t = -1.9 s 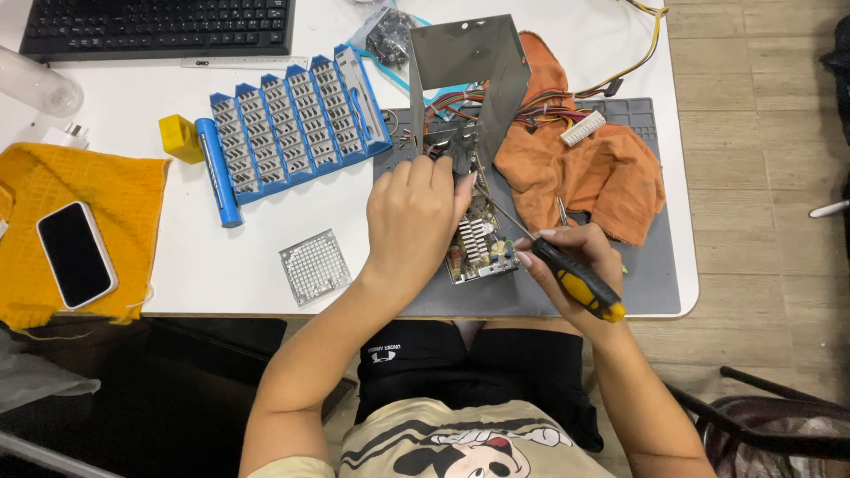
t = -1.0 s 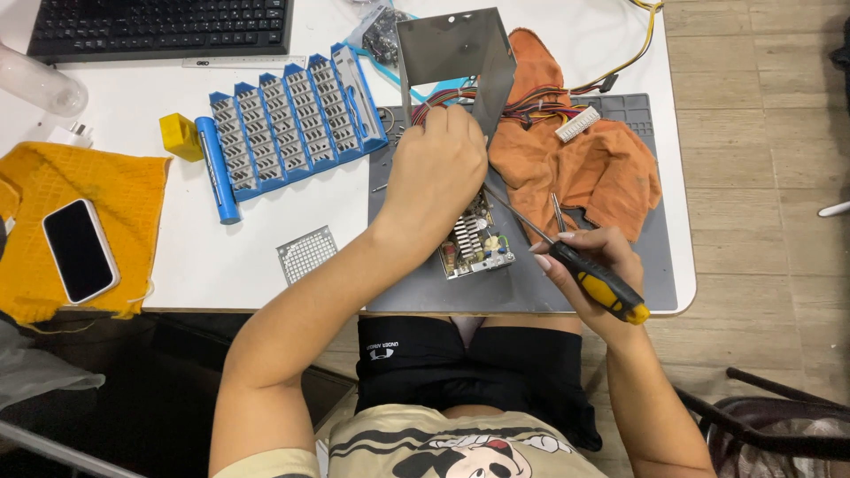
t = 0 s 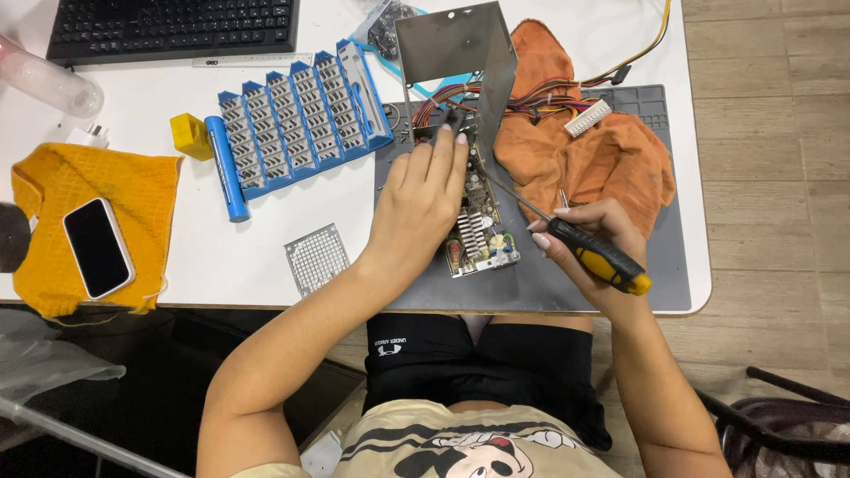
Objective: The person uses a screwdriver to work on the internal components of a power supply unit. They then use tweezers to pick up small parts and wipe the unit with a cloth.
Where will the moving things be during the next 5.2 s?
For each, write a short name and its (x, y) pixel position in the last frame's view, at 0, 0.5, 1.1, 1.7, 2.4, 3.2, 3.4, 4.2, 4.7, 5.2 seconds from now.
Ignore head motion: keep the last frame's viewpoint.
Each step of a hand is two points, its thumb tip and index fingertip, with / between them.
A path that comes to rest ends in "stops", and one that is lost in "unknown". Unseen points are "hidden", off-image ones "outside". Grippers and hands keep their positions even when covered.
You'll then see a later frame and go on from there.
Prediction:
black and yellow screwdriver: (571, 239) (575, 244) (537, 225) (535, 216) (582, 233) (511, 236) (539, 248) (542, 230) (525, 226) (553, 211)
black cooling fan: (454, 126) (458, 97) (450, 111) (455, 144) (462, 139) (463, 121) (461, 123) (453, 129) stops
left hand: (441, 168)/(460, 140) (463, 126)/(471, 113) (426, 124)/(424, 135) (418, 159)/(420, 161) (418, 129)/(416, 143) (415, 129)/(431, 141) (412, 132)/(427, 150) (422, 152)/(438, 142) (374, 234)/(382, 224) (370, 250)/(380, 239)
right hand: (535, 240)/(554, 216) (539, 243)/(559, 220) (500, 219)/(516, 199) (502, 219)/(516, 199) (577, 243)/(586, 221) (480, 227)/(490, 219) (508, 247)/(522, 235) (507, 223)/(522, 211) (493, 220)/(509, 206) (539, 215)/(565, 201)

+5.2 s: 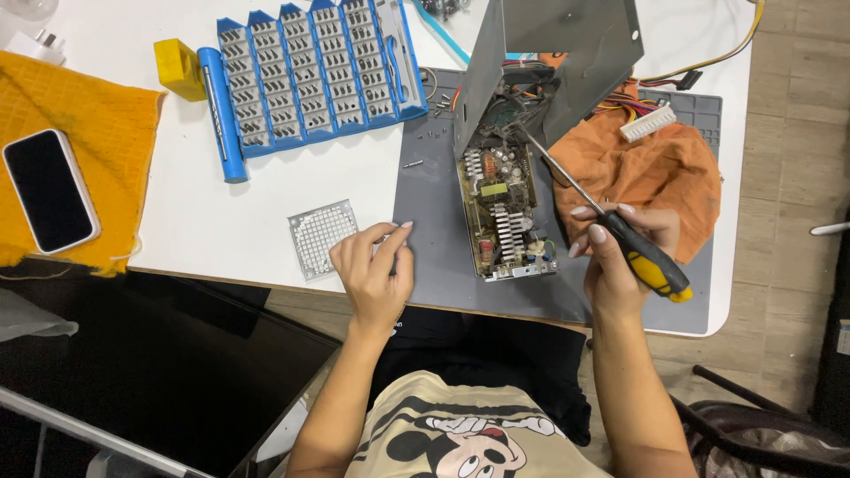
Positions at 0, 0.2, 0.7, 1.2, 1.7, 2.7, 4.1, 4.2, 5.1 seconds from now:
black and yellow screwdriver: (611, 223) (601, 241) (589, 230) (571, 231) (587, 243) (605, 256) (622, 227) (619, 230) (625, 236)
right hand: (595, 226)/(626, 214) (582, 240)/(614, 231) (573, 232)/(606, 223) (551, 230)/(581, 219) (564, 236)/(593, 231) (579, 242)/(603, 238) (608, 221)/(630, 222) (601, 221)/(626, 224) (610, 221)/(630, 228)

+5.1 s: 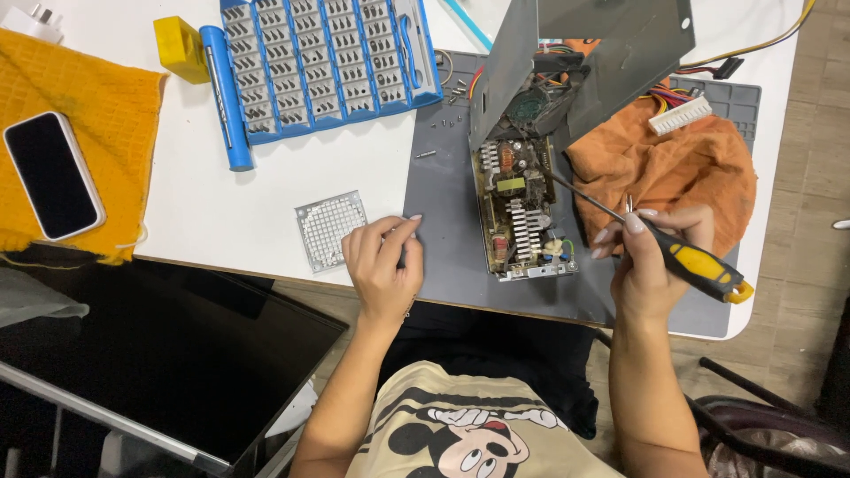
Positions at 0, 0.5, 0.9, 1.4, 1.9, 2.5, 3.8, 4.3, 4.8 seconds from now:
black and yellow screwdriver: (651, 235) (633, 226) (623, 229) (628, 245) (650, 239) (668, 236) (672, 243) (677, 237) (647, 202)
right hand: (635, 218)/(656, 227) (621, 216)/(635, 212) (605, 219)/(625, 210) (595, 214)/(617, 217) (638, 225)/(665, 234) (669, 223)/(683, 234) (659, 231)/(681, 239) (673, 221)/(692, 229) (665, 192)/(669, 213)

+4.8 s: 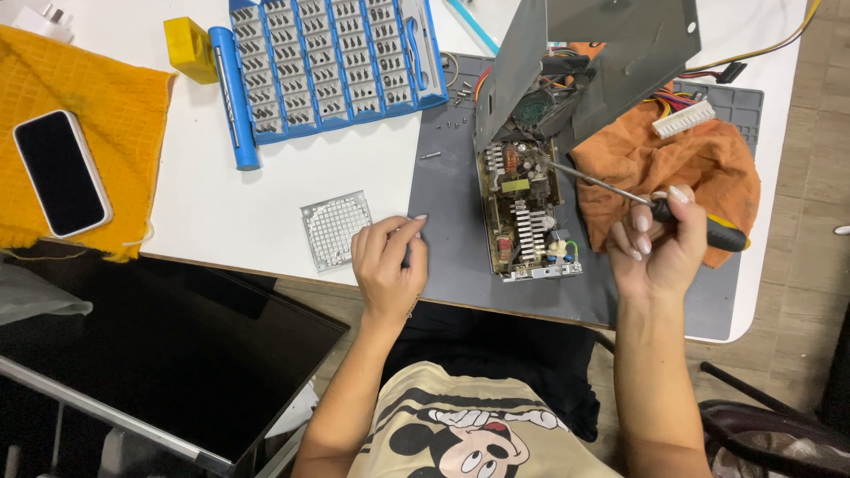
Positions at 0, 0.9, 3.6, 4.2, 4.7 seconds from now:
black and yellow screwdriver: (651, 204) (758, 237) outside outside outside
left hand: (404, 231)/(424, 220) (405, 233)/(423, 222) (406, 227)/(420, 217) (417, 227)/(430, 219) (419, 212)/(427, 203)
right hand: (669, 194)/(673, 215) (820, 247)/(786, 244) outside outside outside

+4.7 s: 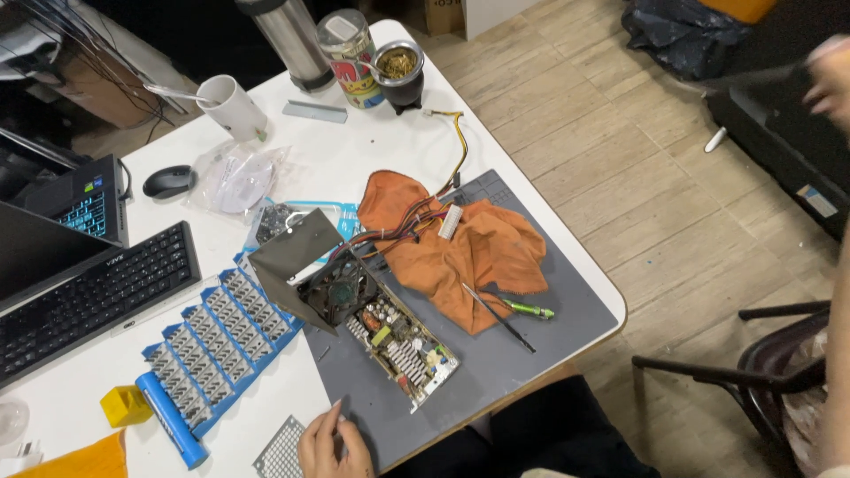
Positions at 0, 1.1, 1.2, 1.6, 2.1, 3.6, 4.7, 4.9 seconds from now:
black and yellow screwdriver: (790, 72) (837, 107) (820, 125) outside (788, 133) (508, 297) (511, 302) (482, 293)
left hand: (339, 415)/(342, 403) (333, 432)/(339, 419) (334, 429)/(339, 418) (338, 428)/(340, 416) (335, 423)/(342, 413) (319, 438)/(324, 422) (313, 442)/(316, 426) (312, 441)/(314, 425)
right hand: (811, 131)/(835, 137) outside (824, 95)/outside outside (805, 108)/(818, 118) (510, 283)/(523, 283) (509, 282)/(532, 281) (483, 272)/(489, 282)

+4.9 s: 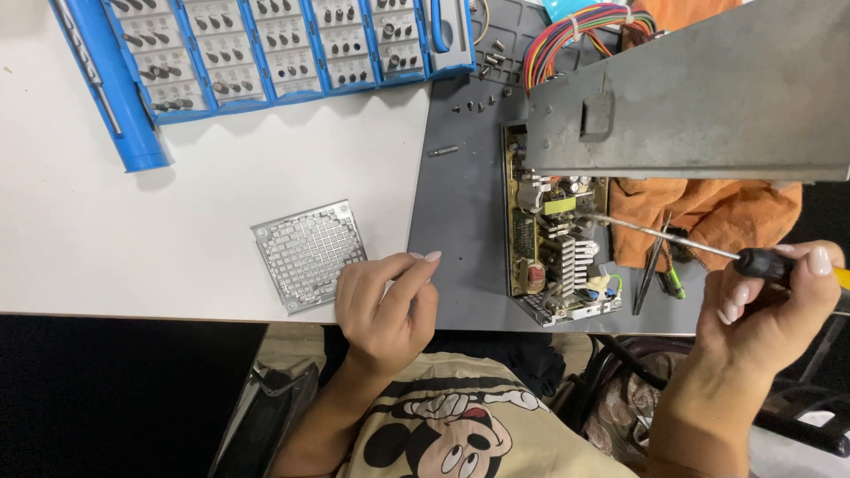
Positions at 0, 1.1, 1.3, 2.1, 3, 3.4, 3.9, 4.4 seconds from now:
black and yellow screwdriver: (754, 263) (754, 307) (731, 301) (738, 308) (755, 284) (759, 285) (755, 283) (751, 312)
left hand: (402, 263)/(434, 258) (406, 262)/(433, 256) (408, 261)/(435, 253) (414, 273)/(444, 266) (426, 293)/(457, 284) (65, 314)/(30, 301) outside outside
right hand: (817, 259)/(781, 262) (811, 314)/(789, 307) (777, 308)/(763, 297) (772, 321)/(764, 312) (807, 294)/(773, 283) (806, 290)/(775, 276) (781, 297)/(768, 276) (768, 327)/(762, 305)

